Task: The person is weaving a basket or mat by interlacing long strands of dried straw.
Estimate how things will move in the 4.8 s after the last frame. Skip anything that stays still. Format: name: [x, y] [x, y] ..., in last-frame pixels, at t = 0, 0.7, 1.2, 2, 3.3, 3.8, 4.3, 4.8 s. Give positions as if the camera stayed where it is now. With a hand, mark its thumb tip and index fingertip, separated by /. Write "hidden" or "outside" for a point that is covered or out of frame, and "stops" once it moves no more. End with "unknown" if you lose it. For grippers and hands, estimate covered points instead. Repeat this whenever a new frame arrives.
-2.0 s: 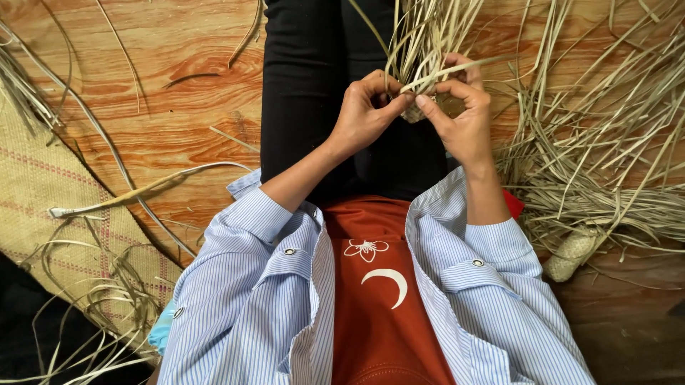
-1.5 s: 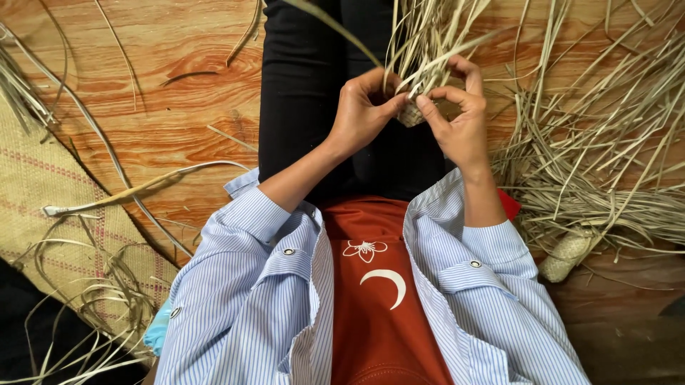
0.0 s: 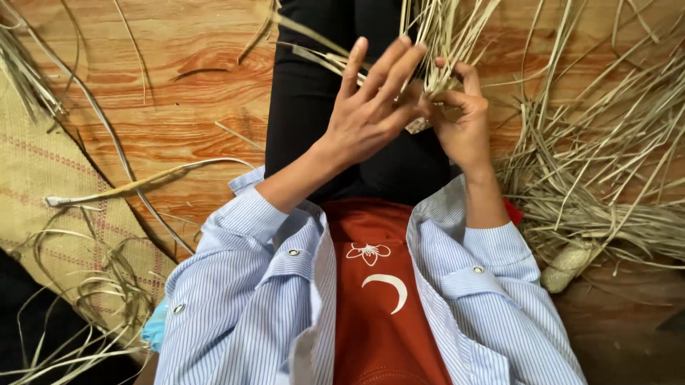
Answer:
left hand: [419, 100]/[418, 87] [414, 110]/[408, 105] [403, 110]/[405, 106] [406, 114]/[413, 112] [417, 108]/[422, 104] [405, 111]/[401, 113] [403, 120]/[412, 114] [401, 124]/[408, 120]
right hand: [416, 108]/[421, 110] [417, 97]/[425, 98] [423, 89]/[431, 95] [425, 104]/[439, 107] [428, 106]/[433, 99] [411, 119]/[415, 120] [424, 101]/[431, 106] [441, 115]/[429, 109]

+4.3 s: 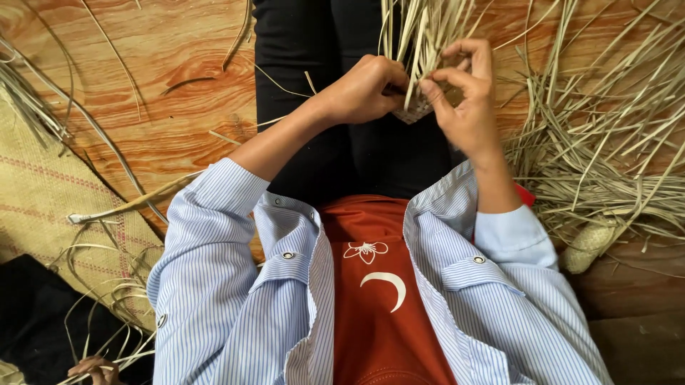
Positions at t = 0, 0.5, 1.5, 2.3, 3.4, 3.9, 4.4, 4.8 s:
left hand: [398, 105]/[407, 98] [396, 109]/[403, 104] [405, 98]/[403, 96] [406, 103]/[410, 104] [398, 105]/[402, 96] [405, 109]/[396, 94] [399, 111]/[401, 93] [389, 116]/[395, 109]
right hand: [419, 82]/[427, 86] [439, 95]/[426, 90] [406, 121]/[406, 116] [426, 103]/[429, 91] [434, 102]/[447, 64] [494, 87]/[506, 76] [428, 107]/[431, 95] [423, 103]/[422, 93]

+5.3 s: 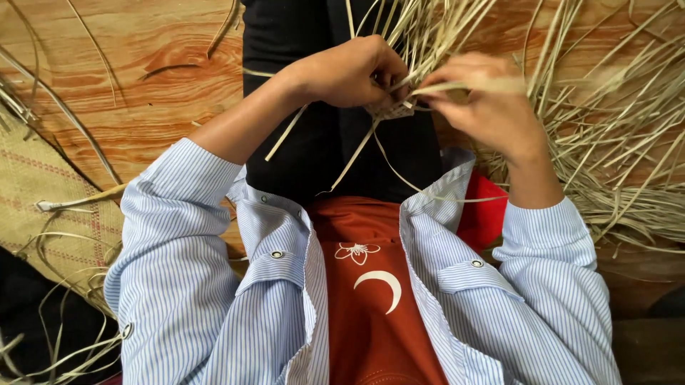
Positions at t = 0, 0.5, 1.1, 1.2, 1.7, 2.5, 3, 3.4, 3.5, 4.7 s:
small woven straw piece with long loose strands: [400, 93] [393, 91] [397, 93] [399, 93] [401, 94] [406, 92] [409, 94] [412, 94] [416, 96] [423, 107]
left hand: [382, 104]/[401, 100] [376, 102]/[381, 96] [377, 110]/[387, 105] [376, 110]/[380, 107] [379, 109]/[384, 105] [390, 108]/[391, 97] [392, 110]/[393, 103] [395, 106]/[403, 97] [401, 106]/[407, 98] [400, 116]/[405, 109]
right hand: [424, 99]/[424, 89] [412, 103]/[408, 95] [429, 86]/[422, 83] [424, 86]/[425, 83] [426, 89]/[430, 78] [437, 82]/[438, 68] [437, 92]/[438, 87] [426, 114]/[438, 108] [430, 116]/[437, 114] [422, 131]/[441, 119]

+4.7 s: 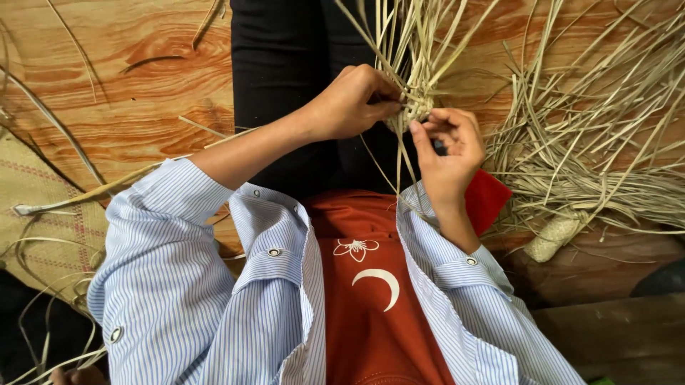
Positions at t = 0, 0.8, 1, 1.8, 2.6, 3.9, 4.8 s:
small woven straw piece with long loose strands: [415, 101] [408, 99] [402, 100] stops
left hand: [391, 110]/[397, 102] [387, 111]/[396, 102] [383, 114]/[394, 102] [376, 119]/[381, 116] [376, 105]/[383, 102] [389, 114]/[392, 108] [392, 107]/[396, 97]
right hand: [415, 125]/[433, 113] [402, 113]/[405, 103] [398, 109]/[401, 106] [385, 130]/[388, 130] [416, 128]/[416, 115] [409, 92]/[414, 92] [401, 120]/[405, 117]

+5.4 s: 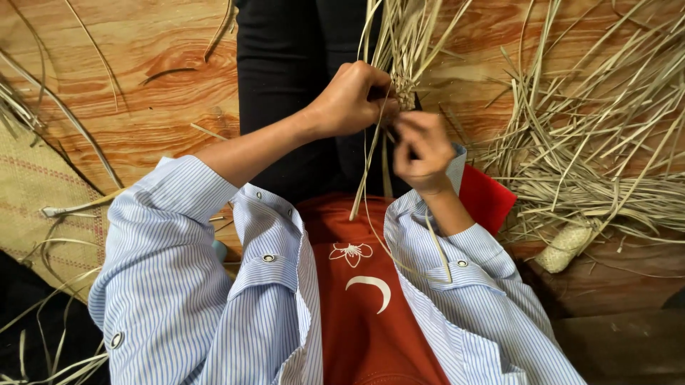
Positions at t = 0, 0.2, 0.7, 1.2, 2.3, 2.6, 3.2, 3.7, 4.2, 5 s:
small woven straw piece with long loose strands: [399, 96] [399, 98] [401, 100] [397, 99] [391, 103] stops
left hand: [389, 108]/[390, 105] [390, 109]/[389, 107] [393, 112]/[395, 105] [396, 106]/[393, 106] [389, 115]/[391, 101] [391, 118]/[386, 106] [376, 104]/[375, 106] [385, 108]/[385, 101] [370, 110]/[372, 99] [369, 113]/[373, 105]
right hand: [405, 130]/[400, 126] [416, 110]/[420, 97] [403, 113]/[410, 96] [411, 99]/[411, 86] [396, 109]/[403, 105] [396, 110]/[408, 111] [397, 98]/[401, 99] [393, 105]/[400, 103] [395, 106]/[401, 102] [399, 102]/[403, 96]

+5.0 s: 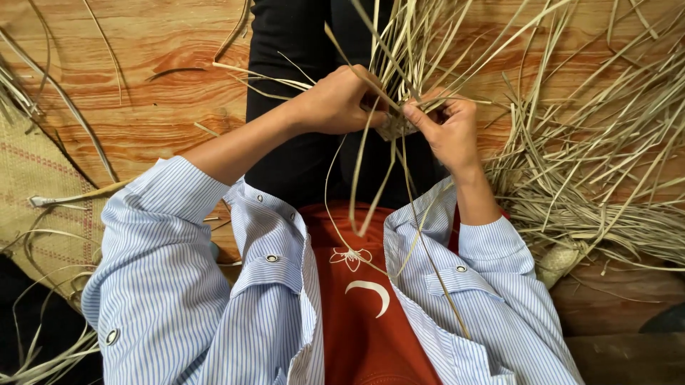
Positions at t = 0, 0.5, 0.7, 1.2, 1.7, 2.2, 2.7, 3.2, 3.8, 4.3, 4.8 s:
small woven straw piece with long loose strands: [398, 112] [397, 114] [398, 114] [396, 113] [392, 118] [394, 126] [400, 124] [404, 124] [404, 125] [406, 122] [402, 115]
left hand: [377, 120]/[380, 113] [383, 119]/[389, 112] [389, 114]/[388, 109] [390, 119]/[392, 112] [394, 135]/[388, 130] [388, 132]/[378, 133] [395, 129]/[401, 130] [398, 129]/[395, 128] [399, 133]/[408, 129] [403, 128]/[405, 126] [402, 124]/[399, 125]
right hand: [406, 112]/[410, 106] [402, 114]/[408, 108] [404, 114]/[410, 110] [400, 114]/[407, 106] [392, 133]/[395, 129] [395, 150]/[399, 129] [400, 125]/[411, 125] [430, 115]/[461, 105] [409, 129]/[415, 120] [407, 136]/[414, 135] [398, 135]/[393, 137]

